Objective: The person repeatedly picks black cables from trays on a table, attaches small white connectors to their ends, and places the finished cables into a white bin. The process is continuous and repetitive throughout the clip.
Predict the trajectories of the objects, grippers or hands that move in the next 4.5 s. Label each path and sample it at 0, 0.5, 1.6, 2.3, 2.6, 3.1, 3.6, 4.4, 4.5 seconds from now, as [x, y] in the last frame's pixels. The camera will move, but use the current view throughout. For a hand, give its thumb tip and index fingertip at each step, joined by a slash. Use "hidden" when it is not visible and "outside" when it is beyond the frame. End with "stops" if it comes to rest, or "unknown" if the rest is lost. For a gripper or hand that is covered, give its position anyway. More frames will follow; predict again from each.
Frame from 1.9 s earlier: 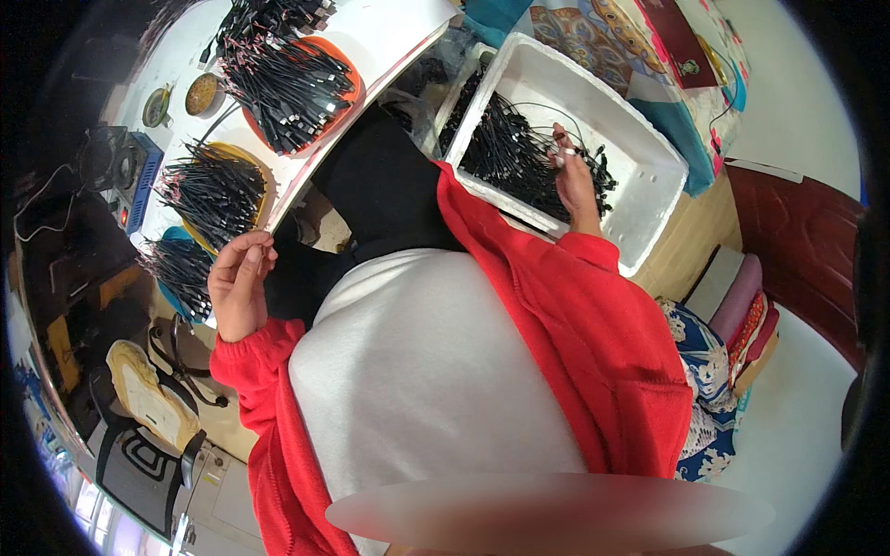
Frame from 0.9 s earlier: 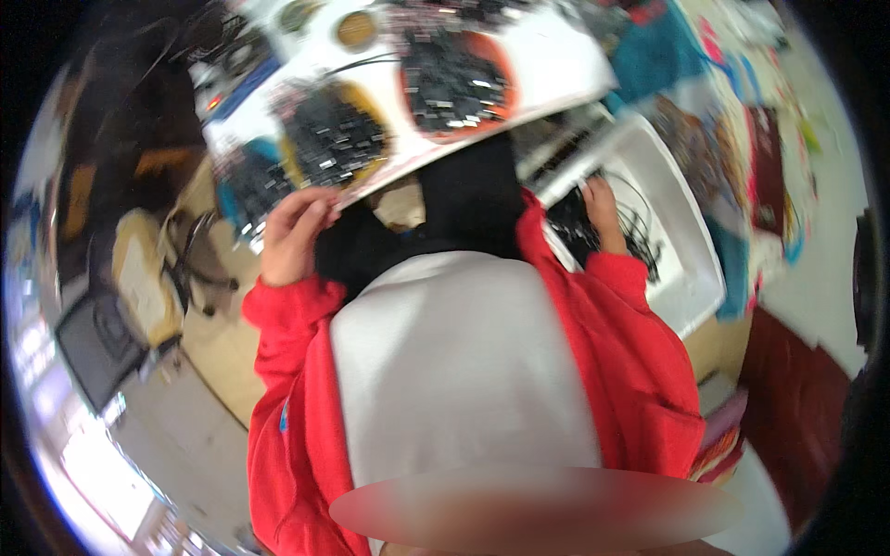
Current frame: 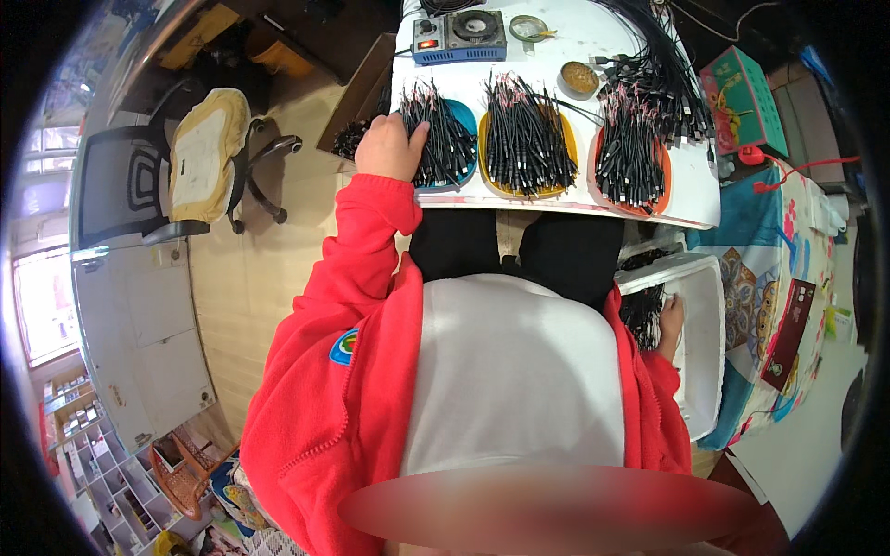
short black cable: hidden [395, 131] [461, 139] [448, 160] [453, 165] [488, 187] [499, 194] [522, 192] [522, 192]
short black cable: hidden hidden hidden [561, 116] [565, 114] [513, 166] [515, 180] [526, 192] [524, 193]
left hand: [422, 127]/[398, 133] [407, 116]/[401, 115] [459, 148]/[470, 140] [443, 140]/[456, 142] [447, 146]/[461, 148] [482, 134]/[490, 133] [501, 147]/[509, 144] [520, 184]/[528, 184] [522, 186]/[526, 183]
right hand: [664, 295]/[666, 296] [679, 279]/[672, 281] [571, 117]/[576, 118] [554, 128]/[570, 135] [553, 123]/[565, 133] [521, 191]/[531, 191] [522, 211]/[534, 212] [539, 185]/[540, 171] [539, 187]/[542, 175]

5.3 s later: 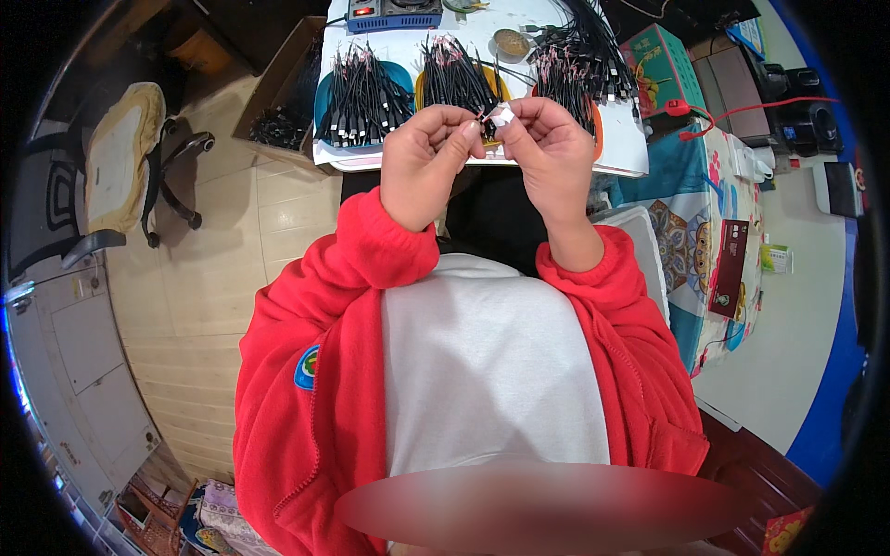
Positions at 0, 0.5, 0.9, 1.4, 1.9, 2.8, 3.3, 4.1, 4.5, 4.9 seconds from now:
short black cable: [476, 133] [478, 135] [487, 142] [487, 140] [490, 148] [480, 134] [482, 139] [495, 140] [509, 139] [504, 156]
short black cable: [480, 133] [481, 135] [489, 142] [489, 140] [493, 149] [483, 135] [483, 139] [497, 140] [511, 139] [505, 156]
short black cable: hidden hidden hidden hidden hidden [592, 114] [500, 131] [501, 140] [515, 140] [508, 156]
left hand: [472, 127]/[478, 125] [471, 129]/[480, 130] [479, 139]/[485, 138] [476, 140]/[483, 135] [479, 155]/[491, 146] [480, 127]/[487, 127] [491, 105]/[499, 98] [501, 127]/[507, 130] [507, 137]/[515, 139] [503, 154]/[515, 165]
right hand: [502, 118]/[502, 110] [502, 120]/[498, 112] [502, 128]/[494, 115] [507, 129]/[495, 117] [507, 136]/[496, 124] [596, 109]/[599, 112] [498, 159]/[510, 164] [524, 131]/[527, 126] [535, 131]/[528, 122] [526, 137]/[508, 132]

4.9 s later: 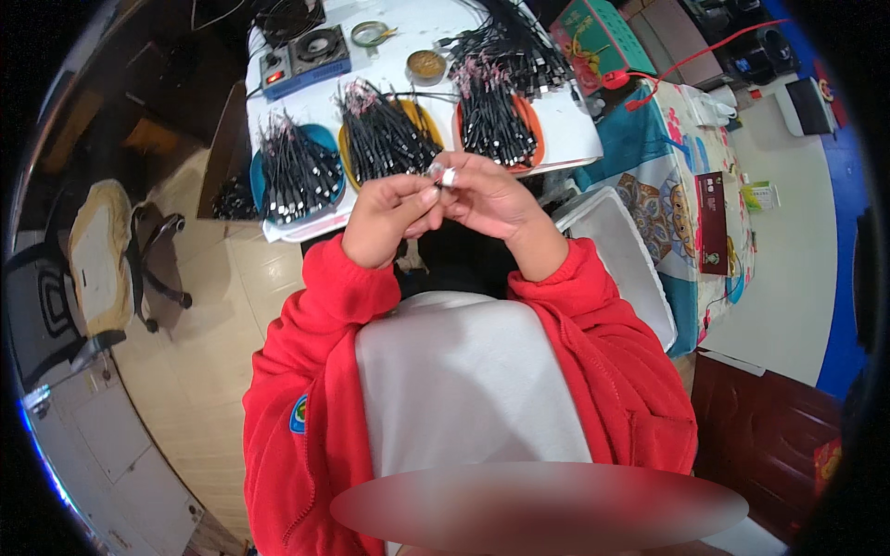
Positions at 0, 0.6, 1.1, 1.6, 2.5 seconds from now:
short black cable: [434, 195] [408, 181] [424, 177] [407, 164] [424, 185]
short black cable: [435, 195] [409, 181] [425, 177] [408, 164] [426, 185]
short black cable: [438, 193] [412, 181] [427, 177] [410, 164] [429, 185]
long black USB cable: hidden [533, 38] [564, 135] [426, 203] [433, 186]
left hand: [432, 194]/[448, 201] [407, 179]/[419, 189] [420, 142]/[438, 143] [400, 161]/[415, 171] [419, 186]/[438, 183]
right hand: [452, 169]/[434, 168] [521, 39]/[533, 36] [541, 107]/[547, 103] [447, 217]/[442, 210] [450, 172]/[447, 164]

